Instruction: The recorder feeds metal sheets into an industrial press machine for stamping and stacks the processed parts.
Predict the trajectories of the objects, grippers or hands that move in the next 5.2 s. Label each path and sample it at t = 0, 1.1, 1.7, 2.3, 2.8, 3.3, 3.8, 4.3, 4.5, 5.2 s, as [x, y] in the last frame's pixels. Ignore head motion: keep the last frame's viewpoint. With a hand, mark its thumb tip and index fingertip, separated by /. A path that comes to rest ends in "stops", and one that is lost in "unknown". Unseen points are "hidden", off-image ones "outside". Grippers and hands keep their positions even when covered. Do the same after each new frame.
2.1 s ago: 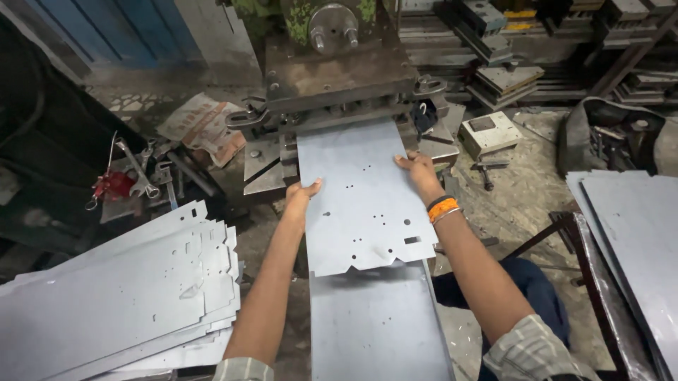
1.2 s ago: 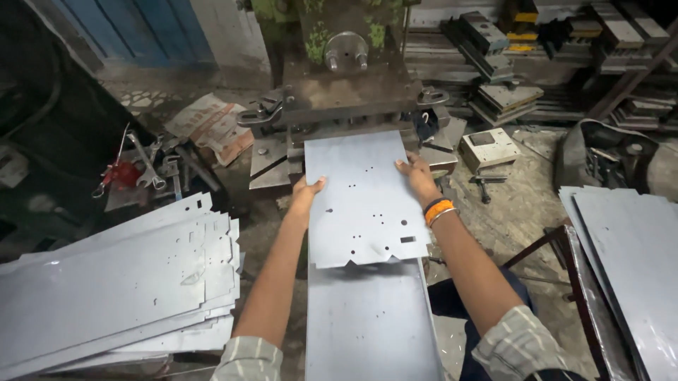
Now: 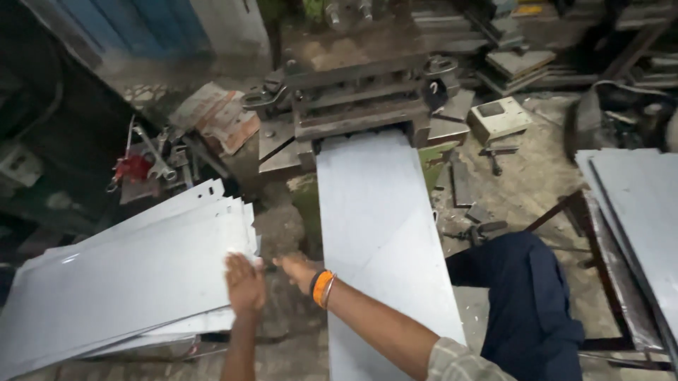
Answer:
punched grey metal sheet with scuff mark: [127, 284] [349, 262] [400, 207] [376, 138] [375, 135] [372, 139] [374, 145] [386, 205] [397, 230] [386, 233]
left hand: [261, 269]/[237, 254] [308, 294]/[305, 273] [366, 219]/[355, 210] [345, 141]/[334, 138] [340, 142]/[332, 138] [339, 142]/[332, 139] [338, 147]/[328, 140] [340, 199]/[338, 199] [348, 223]/[344, 226] [232, 222]/[204, 224]
right hand: [276, 260]/[279, 263] [403, 271]/[416, 240] [450, 204]/[451, 190] [410, 122]/[412, 112] [409, 118]/[411, 110] [414, 124]/[416, 117] [413, 127]/[417, 117] [429, 185]/[429, 185] [438, 210]/[445, 215] [296, 240]/[294, 239]

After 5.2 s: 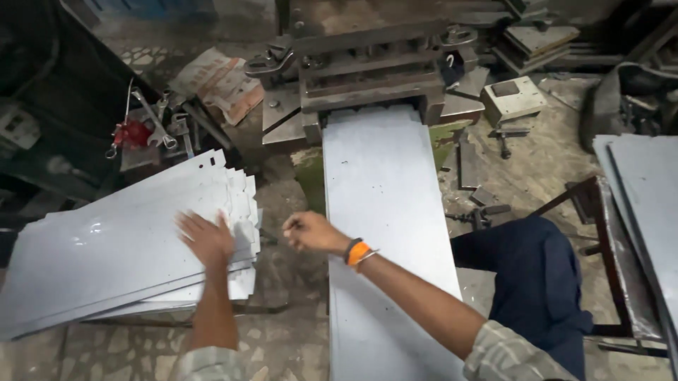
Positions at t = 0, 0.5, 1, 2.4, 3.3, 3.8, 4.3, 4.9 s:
punched grey metal sheet: [122, 254] [137, 255] [224, 223] [398, 176] [374, 125] [375, 127] [369, 127] [371, 140]
left hand: [219, 213]/[190, 215] [197, 250]/[161, 266] [202, 259]/[194, 253] [339, 188]/[341, 186] [340, 119]/[333, 115] [339, 121]/[331, 117] [336, 121]/[328, 117] [346, 136]/[324, 120]
right hand: [287, 233]/[285, 231] [271, 233]/[274, 230] [358, 172]/[330, 197] [453, 167]/[454, 159] [418, 104]/[419, 95] [417, 105]/[419, 99] [409, 106]/[412, 98] [415, 119]/[421, 101]

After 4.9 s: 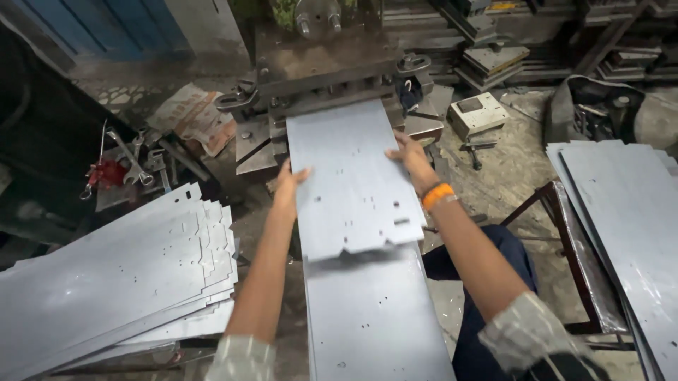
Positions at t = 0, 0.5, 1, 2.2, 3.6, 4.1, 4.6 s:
punched grey metal sheet: [347, 171] [362, 246] [366, 268] stops
punched grey metal sheet: hidden [92, 296] [92, 296] [120, 273] [343, 253] [357, 209] [342, 141]
left hand: [319, 173]/[298, 156] [322, 235]/[316, 225] [258, 219]/[235, 214] [149, 302]/[143, 336] [311, 268]/[303, 260] [327, 227]/[320, 220] [307, 140]/[301, 137]
right hand: [387, 151]/[393, 133] [395, 220]/[397, 214] [379, 209]/[384, 192] [238, 234]/[244, 233] [399, 231]/[419, 246] [406, 203]/[408, 191] [377, 125]/[381, 118]

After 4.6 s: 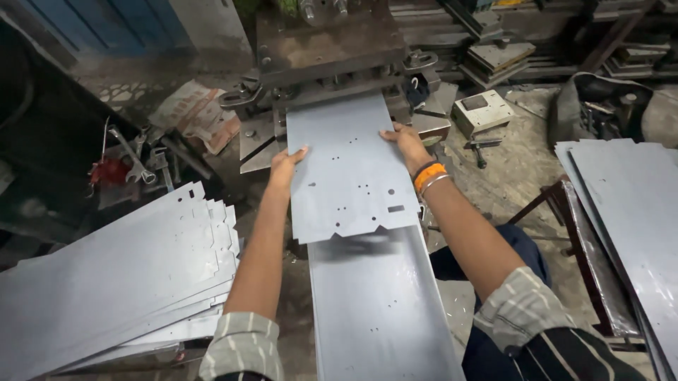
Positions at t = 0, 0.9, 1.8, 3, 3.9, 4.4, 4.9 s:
punched grey metal sheet: [346, 157] [348, 151] [348, 152] [346, 158] [362, 249] [364, 248] [361, 241]
left hand: [307, 151]/[300, 147] [309, 146]/[303, 143] [310, 147]/[304, 144] [310, 148]/[304, 143] [306, 215]/[277, 211] [323, 219]/[302, 222] [291, 221]/[306, 223]
right hand: [383, 134]/[386, 126] [381, 129]/[386, 120] [380, 127]/[383, 119] [381, 131]/[385, 119] [394, 206]/[420, 194] [382, 207]/[405, 198] [296, 226]/[291, 200]

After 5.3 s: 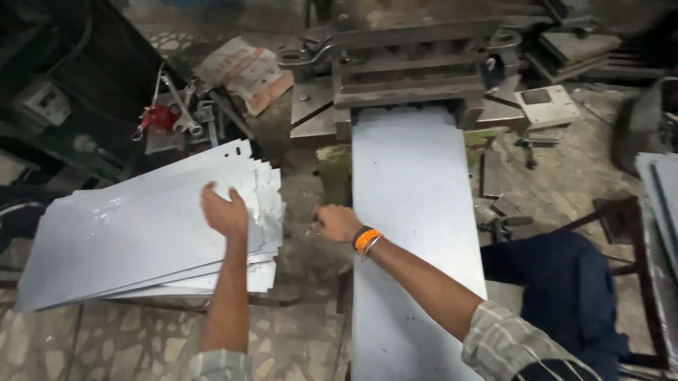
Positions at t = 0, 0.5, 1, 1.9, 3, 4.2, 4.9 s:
punched grey metal sheet: [138, 235] [181, 239] [237, 249] [445, 221] [428, 117] [423, 117] [420, 130]
left hand: [233, 190]/[213, 182] [267, 216]/[257, 208] [219, 263]/[206, 255] [379, 231]/[376, 216] [372, 118]/[361, 111] stops
right hand: [311, 227]/[324, 229] [294, 224]/[302, 221] [363, 240]/[356, 247] [491, 227]/[484, 202] [460, 97]/[458, 92] [460, 97]/[462, 92] [457, 103]/[467, 90]

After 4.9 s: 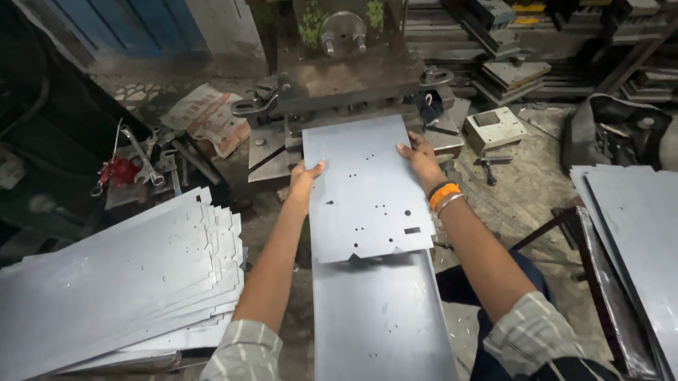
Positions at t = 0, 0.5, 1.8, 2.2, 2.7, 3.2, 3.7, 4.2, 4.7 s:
punched grey metal sheet: [363, 178] [357, 250] [365, 271] [366, 275] [358, 260] [358, 260] [358, 260] [358, 260] hidden
punched grey metal sheet: hidden hidden hidden hidden hidden [71, 296] [133, 285] [215, 292] [363, 272]
left hand: [324, 165]/[317, 158] [314, 224]/[313, 219] [330, 248]/[310, 237] [337, 233]/[302, 220] [292, 227]/[292, 228] [172, 215]/[134, 213] [217, 285]/[186, 290] [188, 331]/[198, 328] [333, 313]/[326, 293]
right hand: [401, 147]/[410, 134] [398, 208]/[402, 210] [392, 232]/[411, 226] [378, 218]/[408, 199] [338, 229]/[341, 203] [253, 245]/[255, 229] [266, 263]/[274, 259] [360, 261]/[335, 288] [416, 263]/[412, 242]

